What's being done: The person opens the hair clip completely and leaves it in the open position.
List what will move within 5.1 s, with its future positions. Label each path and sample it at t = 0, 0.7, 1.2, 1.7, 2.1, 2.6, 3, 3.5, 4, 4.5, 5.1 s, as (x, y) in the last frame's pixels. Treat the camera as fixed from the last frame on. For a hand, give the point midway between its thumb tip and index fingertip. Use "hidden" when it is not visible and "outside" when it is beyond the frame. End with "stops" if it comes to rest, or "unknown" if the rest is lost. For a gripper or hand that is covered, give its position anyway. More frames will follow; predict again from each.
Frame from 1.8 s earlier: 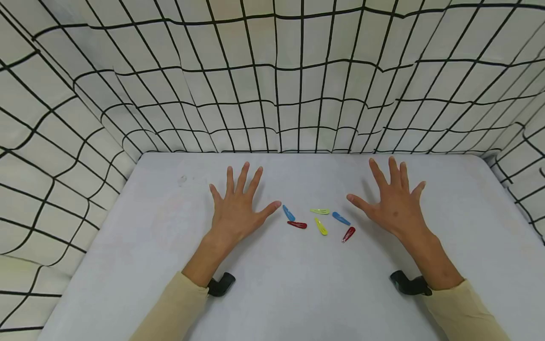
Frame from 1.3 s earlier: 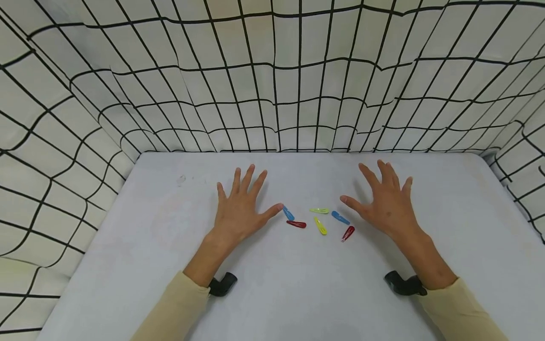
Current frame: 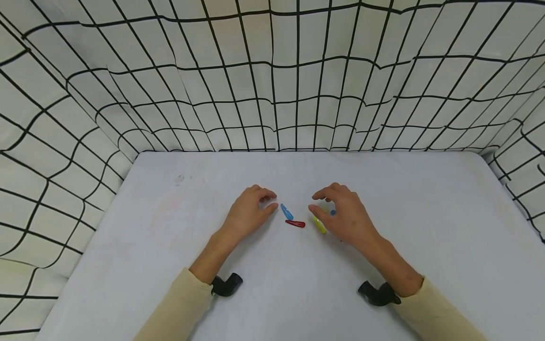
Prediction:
right hand: (301, 204) (287, 211) (284, 213) (280, 218) (281, 219) (282, 217) (283, 213) (283, 208) stops

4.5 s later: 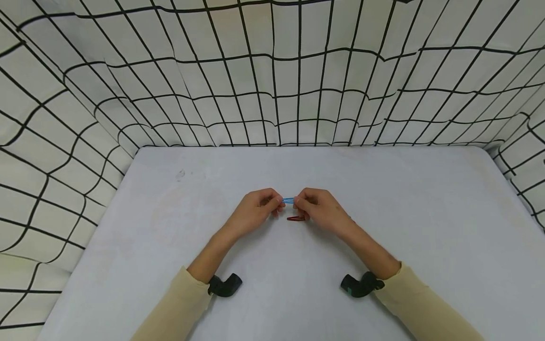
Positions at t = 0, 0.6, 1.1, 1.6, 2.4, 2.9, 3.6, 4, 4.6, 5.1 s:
blue snap hair clip: (289, 201) (291, 201) (291, 200) (291, 198) (291, 197) (289, 194) (281, 196) (279, 197) (275, 198) (275, 201)
left hand: (273, 202) (274, 206) (273, 205) (273, 204) (274, 202) (272, 198) (266, 192) stops
right hand: (285, 205) (286, 204) (287, 201) (287, 201) (287, 201) (285, 198) (279, 203) (274, 204) (270, 205) (268, 201)

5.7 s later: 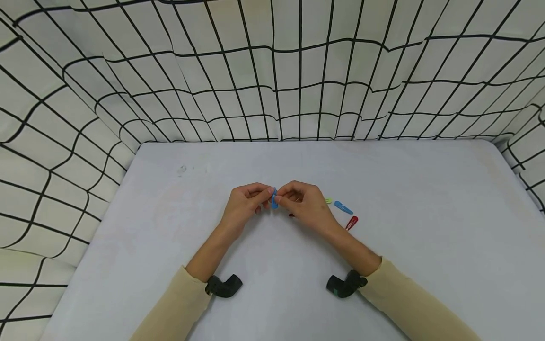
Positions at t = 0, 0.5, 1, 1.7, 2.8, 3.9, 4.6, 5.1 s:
blue snap hair clip: (274, 198) (273, 197) (264, 195) (252, 199) stops
left hand: (264, 191) (259, 189) (246, 184) (234, 183) (229, 184) (242, 186) (267, 196) (280, 208)
right hand: (267, 198) (265, 196) (255, 195) (243, 199) (240, 199) (261, 194) (282, 192) (289, 202)

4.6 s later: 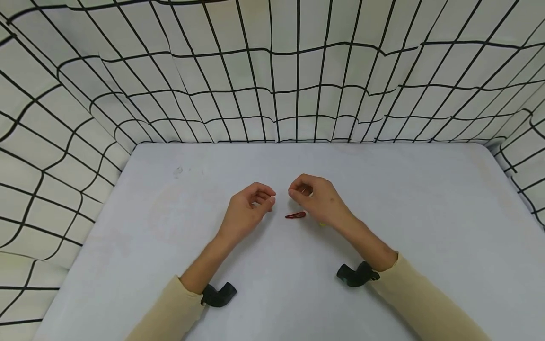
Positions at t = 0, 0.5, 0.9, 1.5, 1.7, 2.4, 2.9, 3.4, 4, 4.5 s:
red snap hair clip: (295, 215) (295, 215) (295, 215) (297, 216) (296, 215) (296, 212) (295, 202) stops
left hand: (264, 198) (276, 210) (278, 213) (279, 215) (280, 216) (279, 215) (278, 205) (275, 201) stops
right hand: (279, 194) (286, 204) (289, 209) (290, 215) (291, 215) (290, 214) (290, 205) (290, 200) stops

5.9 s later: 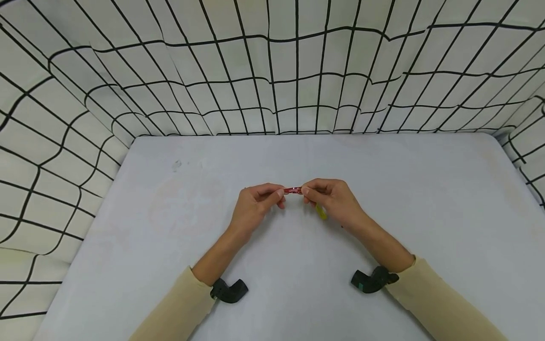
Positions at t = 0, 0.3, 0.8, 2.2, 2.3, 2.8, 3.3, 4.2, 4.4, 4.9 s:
red snap hair clip: (293, 190) (292, 190) (291, 196) (291, 202) (291, 202) (291, 204) (291, 198) (288, 195) (287, 194) (283, 194)
left hand: (275, 192) (274, 191) (275, 193) (276, 195) (277, 196) (277, 196) (273, 197) (269, 203) stops
right hand: (290, 192) (289, 194) (286, 195) (279, 201) (279, 201) (278, 201) (279, 196) (276, 190) (275, 189) (271, 189)

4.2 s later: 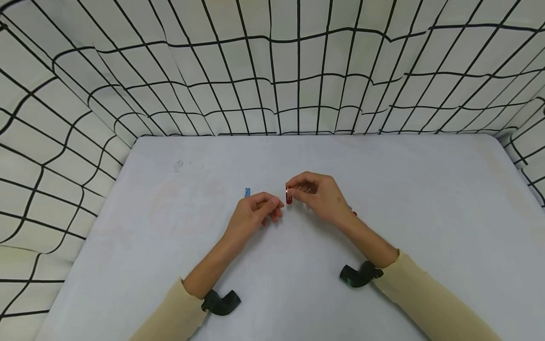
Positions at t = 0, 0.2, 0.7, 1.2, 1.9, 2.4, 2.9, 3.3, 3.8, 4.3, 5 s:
red snap hair clip: (289, 195) (288, 194) (284, 194) (279, 195) (267, 197) (260, 196) stops
left hand: (271, 203) (270, 205) (269, 207) (268, 212) (266, 216) (265, 218) (266, 219) (266, 217) (272, 214) (279, 209) (284, 203)
right hand: (277, 190) (276, 189) (272, 190) (268, 190) (256, 192) (250, 191) (250, 192) (254, 191) (267, 185) (281, 182) (298, 182)

